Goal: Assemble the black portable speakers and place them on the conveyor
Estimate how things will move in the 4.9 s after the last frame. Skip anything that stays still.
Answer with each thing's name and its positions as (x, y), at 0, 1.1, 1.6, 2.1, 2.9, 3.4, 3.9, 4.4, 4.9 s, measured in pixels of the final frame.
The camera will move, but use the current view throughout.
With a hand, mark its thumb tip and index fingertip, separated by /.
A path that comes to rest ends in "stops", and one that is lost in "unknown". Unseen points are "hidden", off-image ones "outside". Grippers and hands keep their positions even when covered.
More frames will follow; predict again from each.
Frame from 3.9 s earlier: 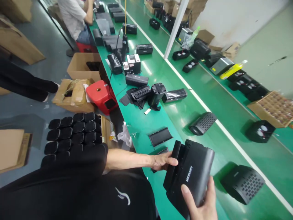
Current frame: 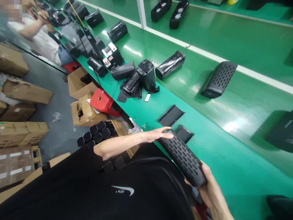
black portable speaker: (182, 158) (182, 104) (200, 89) stops
black curved grille panel: (171, 116) (171, 116) (171, 116) (173, 117) (155, 139) (160, 137) (163, 139) (165, 140) (165, 139)
left hand: (174, 137)/(173, 130) (168, 88)/(167, 88) (164, 111)/(164, 112) (168, 117)/(170, 112) (147, 122)/(150, 125) (146, 125)/(148, 130) (148, 131)/(152, 131) stops
right hand: (200, 162)/(196, 159) (193, 115)/(188, 112) (194, 73)/(197, 80) (176, 114)/(185, 110) (153, 132)/(154, 133) (180, 140)/(179, 140) (179, 141)/(180, 144) (181, 140)/(182, 144) (182, 140)/(182, 144)

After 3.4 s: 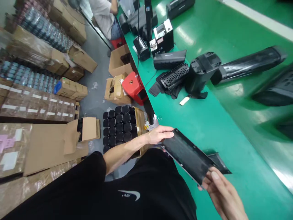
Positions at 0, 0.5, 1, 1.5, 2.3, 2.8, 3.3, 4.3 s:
black curved grille panel: (188, 156) (191, 160) (194, 163) (195, 163) (193, 161) (190, 159) (188, 157) (186, 152)
left hand: (175, 135)/(173, 138) (175, 142)/(178, 142) (176, 145)/(178, 143) (176, 145)/(178, 143) (174, 146)/(178, 142) (172, 145)/(177, 142) (170, 144)/(175, 141) (168, 141)/(174, 138)
right hand: (212, 171)/(207, 167) (211, 173)/(207, 173) (215, 174)/(210, 175) (216, 174)/(210, 175) (211, 172)/(209, 172) (209, 170)/(207, 170) (207, 169)/(206, 168) (208, 162)/(204, 162)

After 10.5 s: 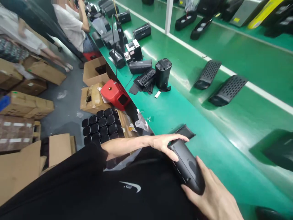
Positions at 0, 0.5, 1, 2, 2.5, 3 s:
black curved grille panel: hidden (185, 182) (184, 176) (182, 147) (181, 72) (177, 50)
black portable speaker: (187, 166) (198, 179) (192, 175) (181, 147) (179, 74) (176, 53)
left hand: (176, 161)/(187, 140) (175, 163)/(181, 143) (179, 147)/(177, 142) (173, 138)/(176, 131) (161, 114)/(159, 108) (162, 115)/(160, 109)
right hand: (189, 185)/(200, 160) (203, 197)/(215, 187) (204, 179)/(202, 172) unknown

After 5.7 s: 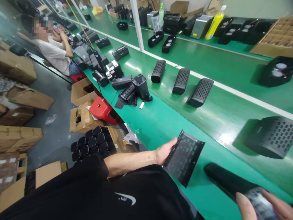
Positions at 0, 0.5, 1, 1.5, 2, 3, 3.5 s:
black curved grille panel: (184, 158) (191, 175) (184, 180) (185, 182) (186, 183) (184, 184) (183, 183)
left hand: (174, 137)/(188, 151) (174, 140)/(184, 154) (173, 165)/(175, 158) (168, 166)/(178, 158) (169, 169)/(181, 159) (166, 167)/(178, 161) (165, 167)/(177, 161)

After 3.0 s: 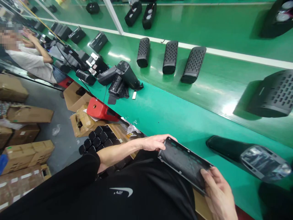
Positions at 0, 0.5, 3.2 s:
black curved grille panel: (185, 163) (185, 163) (186, 155)
left hand: (165, 152)/(177, 143) (164, 151)/(177, 143) (167, 133)/(178, 134)

